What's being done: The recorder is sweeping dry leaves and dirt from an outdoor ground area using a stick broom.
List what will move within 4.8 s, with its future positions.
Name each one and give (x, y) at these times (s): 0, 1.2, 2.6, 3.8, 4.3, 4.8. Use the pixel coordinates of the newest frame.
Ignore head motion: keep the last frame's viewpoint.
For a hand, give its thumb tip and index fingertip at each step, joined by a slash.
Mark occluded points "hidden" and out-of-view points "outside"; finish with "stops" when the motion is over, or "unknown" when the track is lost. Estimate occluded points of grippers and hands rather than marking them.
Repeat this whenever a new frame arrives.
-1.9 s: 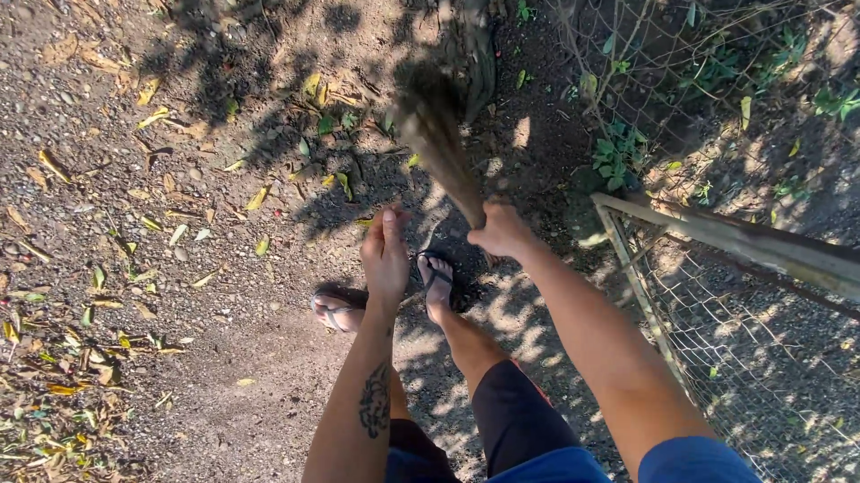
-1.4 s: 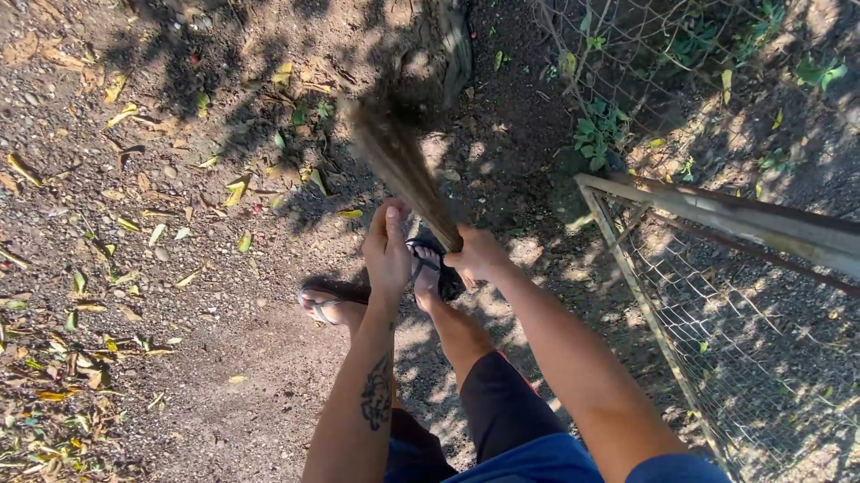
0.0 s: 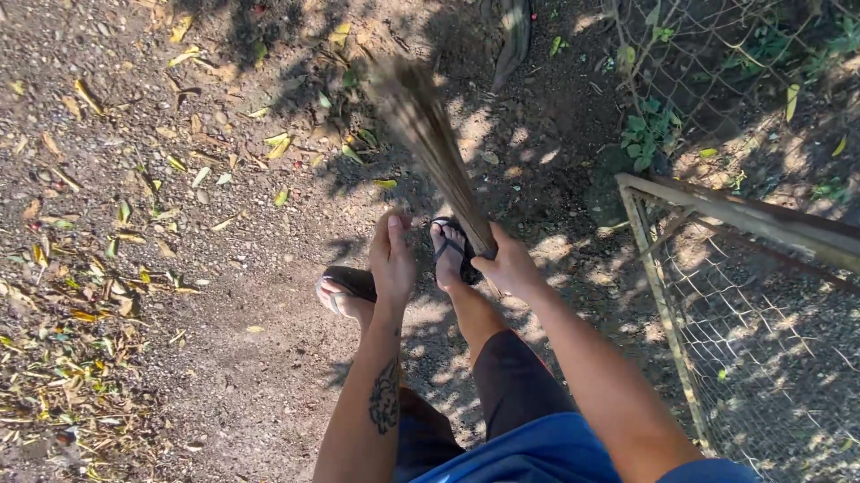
brown stick broom: (434, 158) (461, 232) (339, 275) (177, 275) (257, 191) (301, 128)
left hand: (391, 219)/(400, 209) (326, 304)/(323, 291) (307, 354)/(298, 336) (134, 363)/(135, 345) (124, 348)/(129, 329) (104, 274)/(122, 252)
right hand: (477, 262)/(485, 224) (449, 304)/(469, 290) (323, 353)/(344, 337) (243, 353)/(252, 328) (285, 261)/(297, 247) (309, 191)/(323, 188)

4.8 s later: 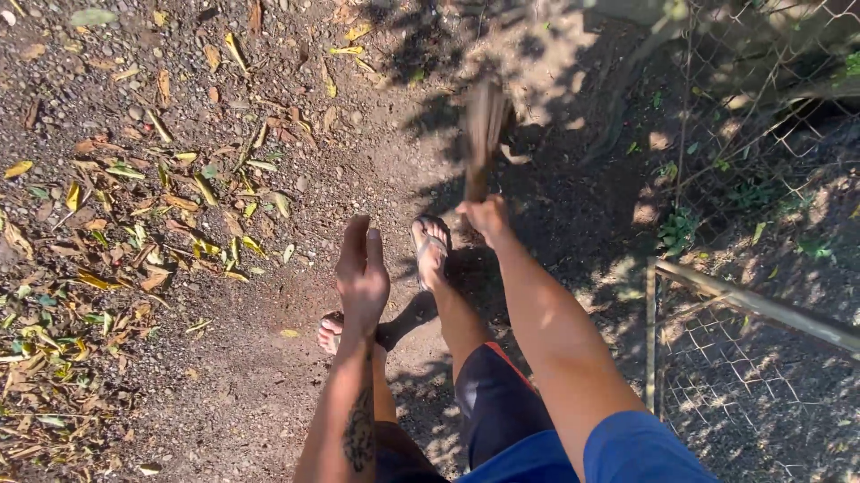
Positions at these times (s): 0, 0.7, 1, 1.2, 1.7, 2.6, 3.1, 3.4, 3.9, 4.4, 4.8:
brown stick broom: (481, 150) (482, 155) (477, 155) (483, 136) (434, 88) (374, 113) (331, 53) outside outside (243, 144) (335, 345)
left hand: (372, 234)/(366, 218) (438, 160)/(429, 153) (462, 154)/(454, 144) (457, 157)/(449, 147) (414, 143)/(396, 135) (375, 101)/(362, 94) (317, 70)/(309, 64) (249, 62)/(251, 62) (235, 51)/(203, 63) (221, 214)/(189, 228) (263, 317)/(256, 337)
right hand: (468, 206)/(475, 206) (529, 232)/(536, 194) (495, 231)/(502, 216) (499, 240)/(505, 210) (455, 200)/(461, 164) (448, 199)/(440, 173) (408, 151)/(401, 124) (415, 38)/(423, 39) (397, 82)/(403, 66) (352, 152)/(361, 146) (351, 273)/(363, 270)

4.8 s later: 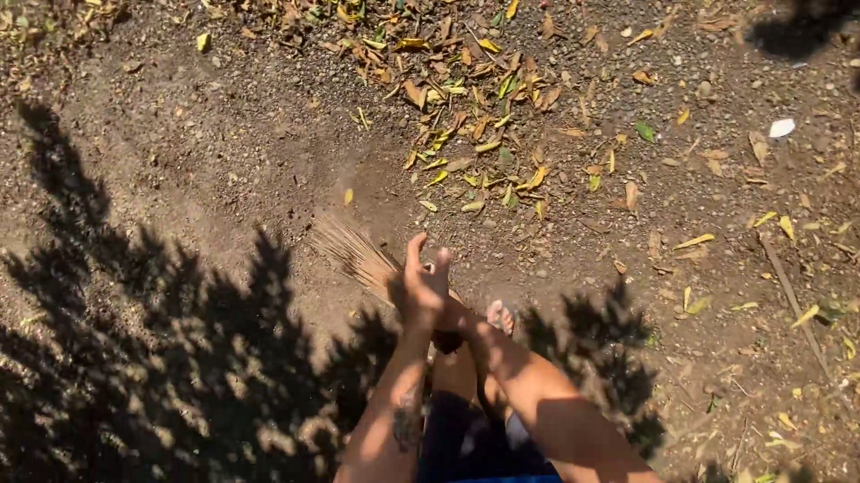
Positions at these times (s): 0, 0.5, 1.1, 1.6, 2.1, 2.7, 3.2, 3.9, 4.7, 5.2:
brown stick broom: (376, 271) (565, 95) (538, 174) (567, 189) (567, 209) (629, 204) (677, 223) (758, 226) (812, 281) (851, 332)
left hand: (447, 252)/(422, 236) (377, 221)/(363, 210) (396, 205)/(383, 195) (444, 208)/(429, 197) (527, 199)/(508, 189) (533, 226)/(518, 214) (545, 257)/(527, 247) (658, 256)/(636, 243) (723, 253)/(706, 239) (793, 262)/(773, 245)
right hand: (446, 291)/(444, 299) (555, 164)/(580, 171) (551, 228)/(562, 239) (599, 222)/(597, 236) (615, 274)/(614, 276) (672, 274)/(670, 276) (709, 297)/(715, 291) (802, 295)/(801, 290) (851, 325)/outside outside

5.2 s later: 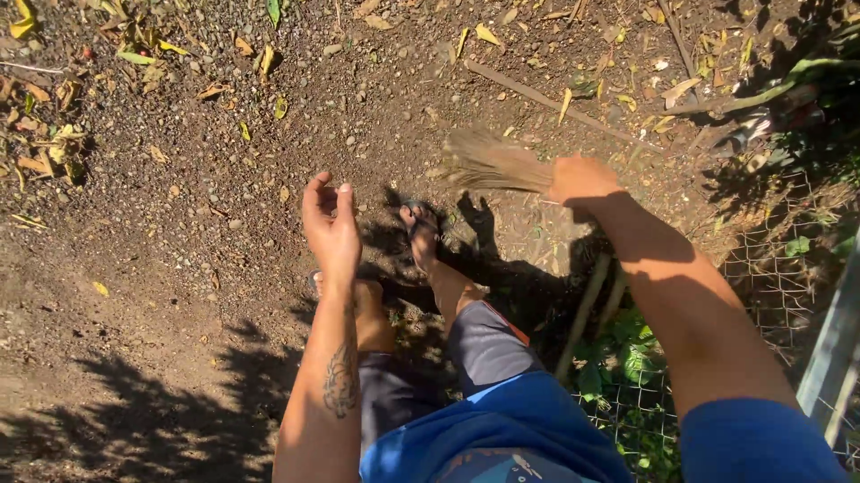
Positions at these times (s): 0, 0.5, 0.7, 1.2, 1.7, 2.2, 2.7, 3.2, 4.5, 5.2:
brown stick broom: (508, 166) (527, 235) (446, 206) (567, 264) (603, 237) (612, 229) (619, 139) (529, 26) (526, 183) (444, 177)
left hand: (345, 187)/(328, 175) (407, 154)/(395, 137) (414, 166)/(400, 145) (471, 191)/(459, 163) (529, 198)/(522, 177) (553, 199)/(545, 181) (533, 150)/(524, 128) (491, 97)/(479, 81) (413, 129)/(397, 107) (316, 103)/(298, 83)
right hand: (553, 192)/(567, 192) (484, 289)/(485, 291) (410, 234)/(402, 236) (503, 276)/(508, 291) (552, 288)/(571, 283) (573, 294)/(597, 285) (586, 207)/(602, 196) (510, 142)/(546, 117) (476, 243)/(484, 250) (409, 206)/(404, 211)

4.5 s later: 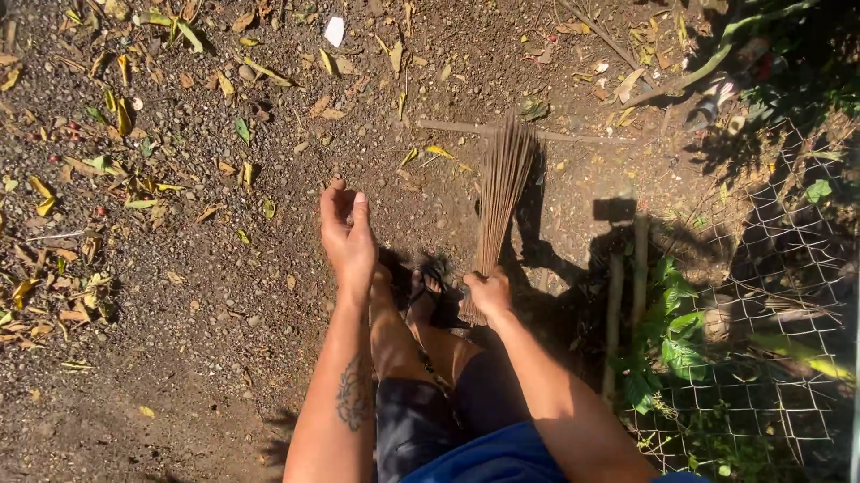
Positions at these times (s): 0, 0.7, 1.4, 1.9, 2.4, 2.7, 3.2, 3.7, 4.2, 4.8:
brown stick broom: (500, 208) (421, 224) (275, 121) (342, 88) (194, 81) (306, 88) (418, 9) outside outside (229, 180)
left hand: (361, 197)/(344, 182) (269, 200)/(253, 188) (176, 168)/(165, 157) (56, 161)/(66, 138) (71, 153)/(87, 137) (74, 118)/(88, 106) (86, 8)/(95, 13) outside (40, 85)/(39, 92) (171, 297)/(164, 305)
right hand: (468, 277)/(480, 281) (397, 260)/(394, 265) (299, 187)/(308, 182) (339, 159)/(354, 150) (242, 158)/(254, 150) (288, 136)/(314, 132) (378, 66)/(396, 75) outside (207, 22)/(219, 5) (275, 156)/(289, 152)

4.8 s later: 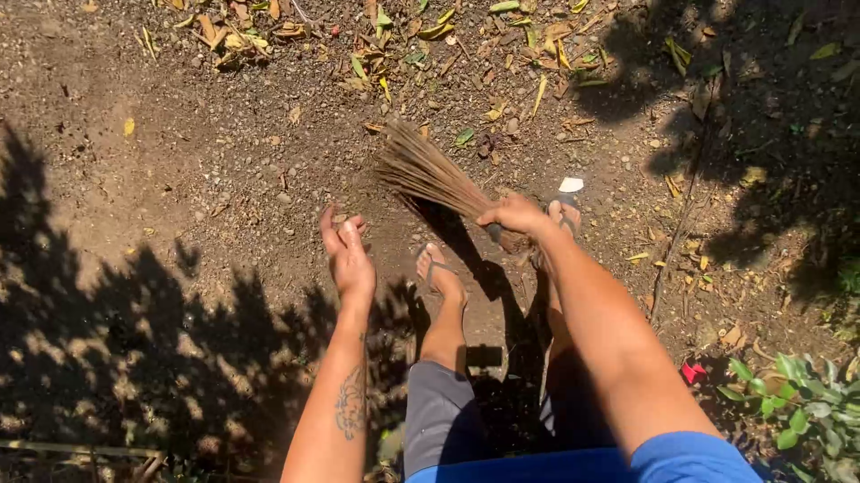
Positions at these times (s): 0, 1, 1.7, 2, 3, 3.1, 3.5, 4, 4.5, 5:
brown stick broom: (441, 182) (779, 7) (783, 44) (507, 153) (399, 152) (391, 160) (449, 12) outside outside outside
left hand: (349, 224)/(330, 207) (525, 127)/(495, 114) (537, 135)/(508, 123) (486, 148)/(445, 140) (312, 197)/(298, 186) (302, 202)/(289, 191) (274, 177)/(268, 171) (245, 120)/(238, 112) outside outside
right hand: (480, 221)/(484, 224) (762, 83)/(772, 88) (774, 124)/(775, 132) (557, 203)/(555, 201) (447, 201)/(463, 186) (441, 196)/(456, 192) (469, 100)/(477, 96) (504, 3)/(512, 14) (440, 19)/(456, 28) outside

